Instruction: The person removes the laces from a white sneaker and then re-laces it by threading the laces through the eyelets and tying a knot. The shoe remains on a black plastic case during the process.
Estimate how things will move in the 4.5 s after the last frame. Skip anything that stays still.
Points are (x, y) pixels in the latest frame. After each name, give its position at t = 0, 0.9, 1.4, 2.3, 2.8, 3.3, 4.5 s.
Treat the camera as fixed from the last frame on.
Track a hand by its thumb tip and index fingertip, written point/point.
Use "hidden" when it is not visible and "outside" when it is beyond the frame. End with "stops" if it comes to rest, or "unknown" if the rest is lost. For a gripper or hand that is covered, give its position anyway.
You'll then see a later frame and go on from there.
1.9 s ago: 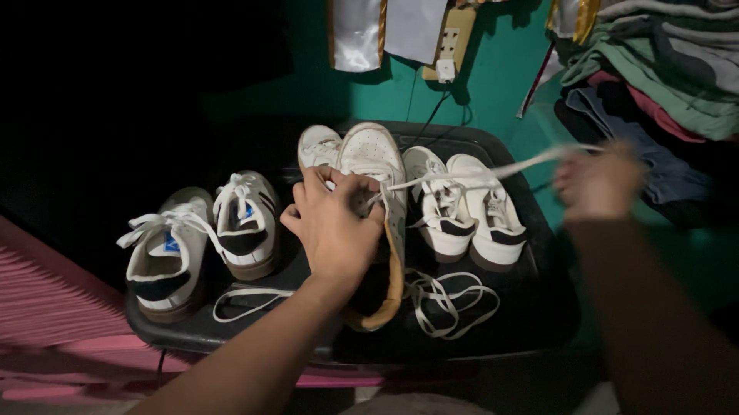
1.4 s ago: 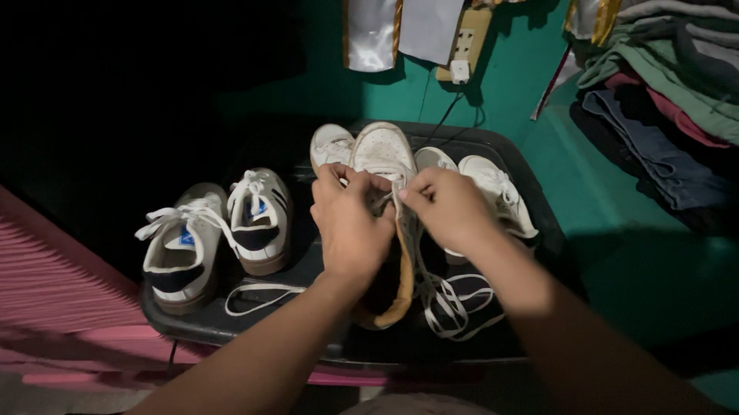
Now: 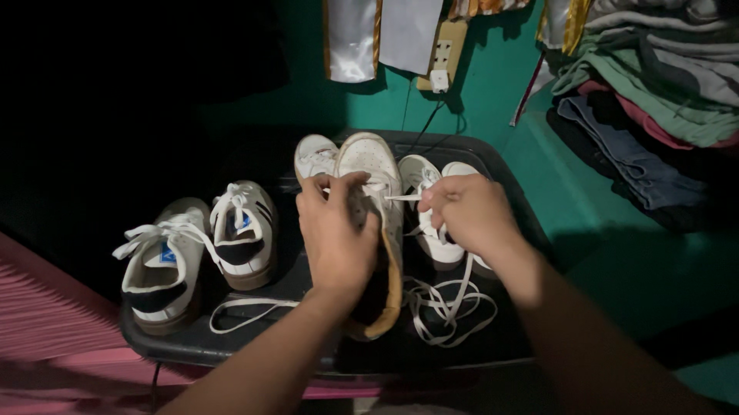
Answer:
white shoelace: (410, 198) (400, 200) (382, 202) (383, 196) (400, 177) (402, 155) (440, 217)
left hand: (372, 217)/(362, 179) (365, 199)/(339, 216) (338, 182)/(330, 206) (334, 187)/(333, 210) (383, 180)/(372, 159) (310, 147)/(323, 172) (441, 190)/(434, 201)
right hand: (430, 198)/(424, 209) (420, 204)/(403, 211) (407, 205)/(401, 217) (428, 184)/(421, 212) (434, 137)/(443, 174) (547, 148)/(561, 175) (422, 205)/(417, 220)

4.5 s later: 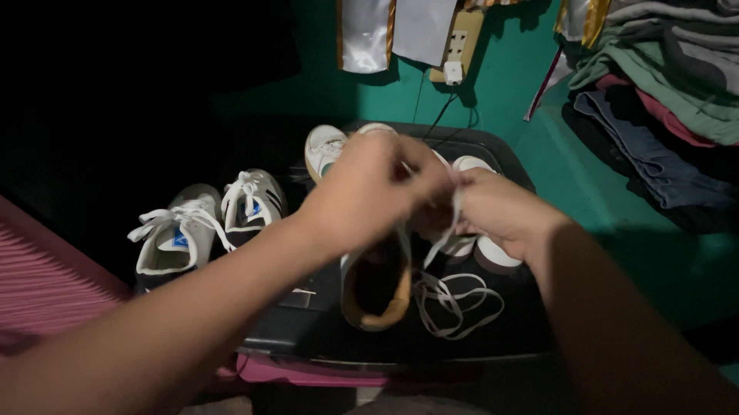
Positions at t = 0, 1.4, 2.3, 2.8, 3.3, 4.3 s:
white shoelace: (448, 207) (426, 165) (421, 153) (495, 183) (449, 190) (368, 192)
left hand: (450, 179)/(443, 190) (436, 178)/(413, 118) (393, 158)/(380, 162) (462, 205)/(460, 206) (382, 218)/(351, 172) (363, 200)/(337, 200)
right hand: (431, 195)/(425, 210) (445, 159)/(443, 177) (469, 141)/(471, 171) (577, 74)/(571, 98) (506, 101)/(495, 94) (377, 197)/(373, 196)

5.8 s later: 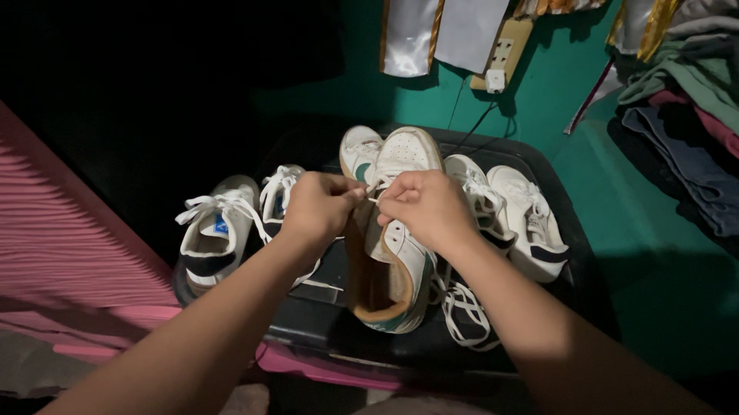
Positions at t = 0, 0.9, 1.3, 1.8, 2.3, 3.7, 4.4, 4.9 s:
white sneaker with tan lining: (395, 229) (417, 232) stops
white shoelace: (374, 196) (412, 201) (413, 196) (407, 192) (404, 189) (408, 199) (388, 204) (363, 213)
left hand: (362, 193)/(364, 196) (401, 204)/(399, 199) (405, 205)/(401, 199) (396, 202)/(393, 204) (390, 196)/(390, 203) (329, 203)/(354, 201) (317, 196)/(342, 208) (244, 207)/(266, 215)
right hand: (385, 206)/(386, 207) (422, 210)/(415, 209) (420, 207)/(415, 206) (413, 206)/(408, 205) (412, 205)/(407, 205) (451, 180)/(451, 175) (417, 244)/(429, 185) (428, 246)/(429, 197)

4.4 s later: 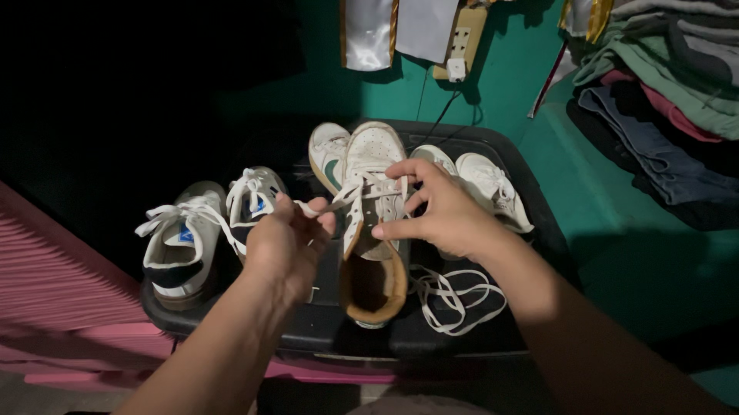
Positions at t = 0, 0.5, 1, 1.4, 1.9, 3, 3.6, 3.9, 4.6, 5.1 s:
white shoelace: (350, 198) (329, 210) (357, 195) (377, 184) (373, 190) (363, 188) (375, 186) (375, 193) stops
left hand: (277, 195)/(304, 205) (203, 212)/(228, 219) (315, 206)/(313, 193) (381, 199)/(360, 188) (367, 194)/(352, 194) (350, 197)/(343, 175) (358, 197)/(354, 195) (349, 200)/(340, 201) (371, 216)/(346, 226) (362, 194)/(354, 196)
right hand: (379, 235)/(389, 176) (391, 236)/(391, 188) (393, 234)/(386, 199) (394, 231)/(386, 199) (386, 224)/(386, 198) (388, 224)/(385, 200) (385, 225)/(384, 197) (386, 225)/(385, 198) (392, 197)/(382, 190) (390, 195)/(388, 190)

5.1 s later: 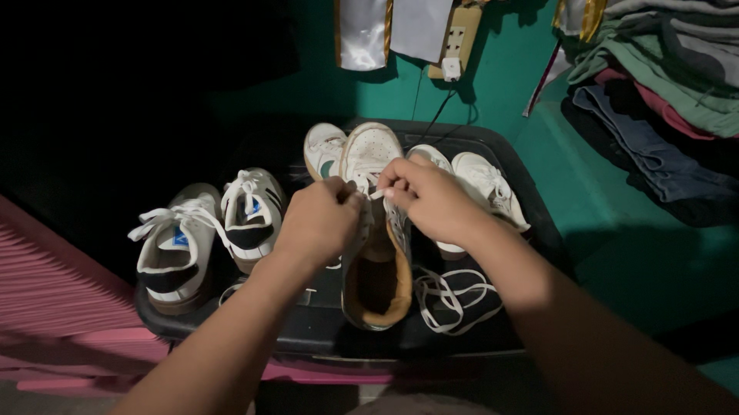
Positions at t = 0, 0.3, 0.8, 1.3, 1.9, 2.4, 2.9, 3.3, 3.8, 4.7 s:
white shoelace: (372, 194) (368, 189) (371, 192) (374, 193) (376, 193) (371, 194) (348, 237) (337, 265) (395, 136) (438, 170)
left hand: (359, 196)/(351, 198) (357, 195)/(350, 200) (355, 195)/(347, 201) (349, 195)/(345, 207) (361, 195)/(345, 198) (361, 162)/(354, 178) (434, 112)/(426, 158) (470, 131)/(466, 170) (371, 141)/(384, 163) (391, 174)/(387, 190)
right hand: (387, 196)/(385, 191) (375, 196)/(383, 190) (386, 229)/(380, 192) (386, 215)/(385, 190) (385, 216)/(388, 189) (390, 216)/(387, 184) (387, 204)/(394, 180) (388, 183)/(382, 163) (387, 158)/(382, 163) (521, 130)/(499, 130)

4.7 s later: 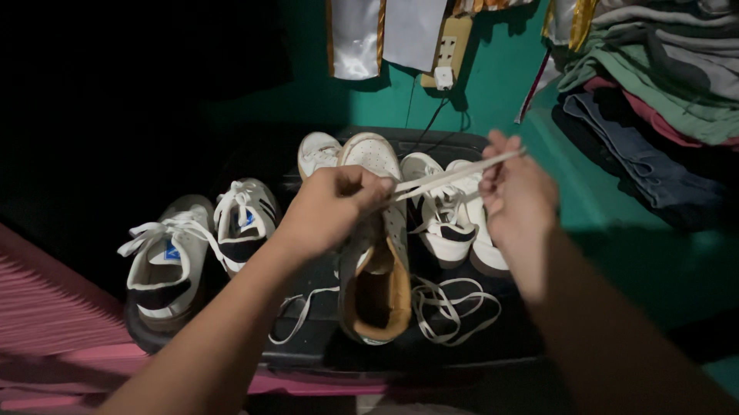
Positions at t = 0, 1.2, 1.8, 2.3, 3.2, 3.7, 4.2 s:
white shoelace: (433, 181) (412, 154) (387, 185) (353, 168) (363, 168) (373, 187) (364, 191)
left hand: (386, 187)/(382, 202) (398, 103)/(393, 149) (374, 158)/(374, 189) (269, 171)/(281, 189) (296, 150)/(293, 178) (371, 161)/(359, 194) (340, 162)/(333, 201)
right hand: (514, 140)/(492, 140) (428, 177)/(420, 165) (402, 157)/(400, 199) (462, 142)/(460, 167) (432, 146)/(436, 183) (380, 176)/(384, 211) (393, 179)/(400, 209)

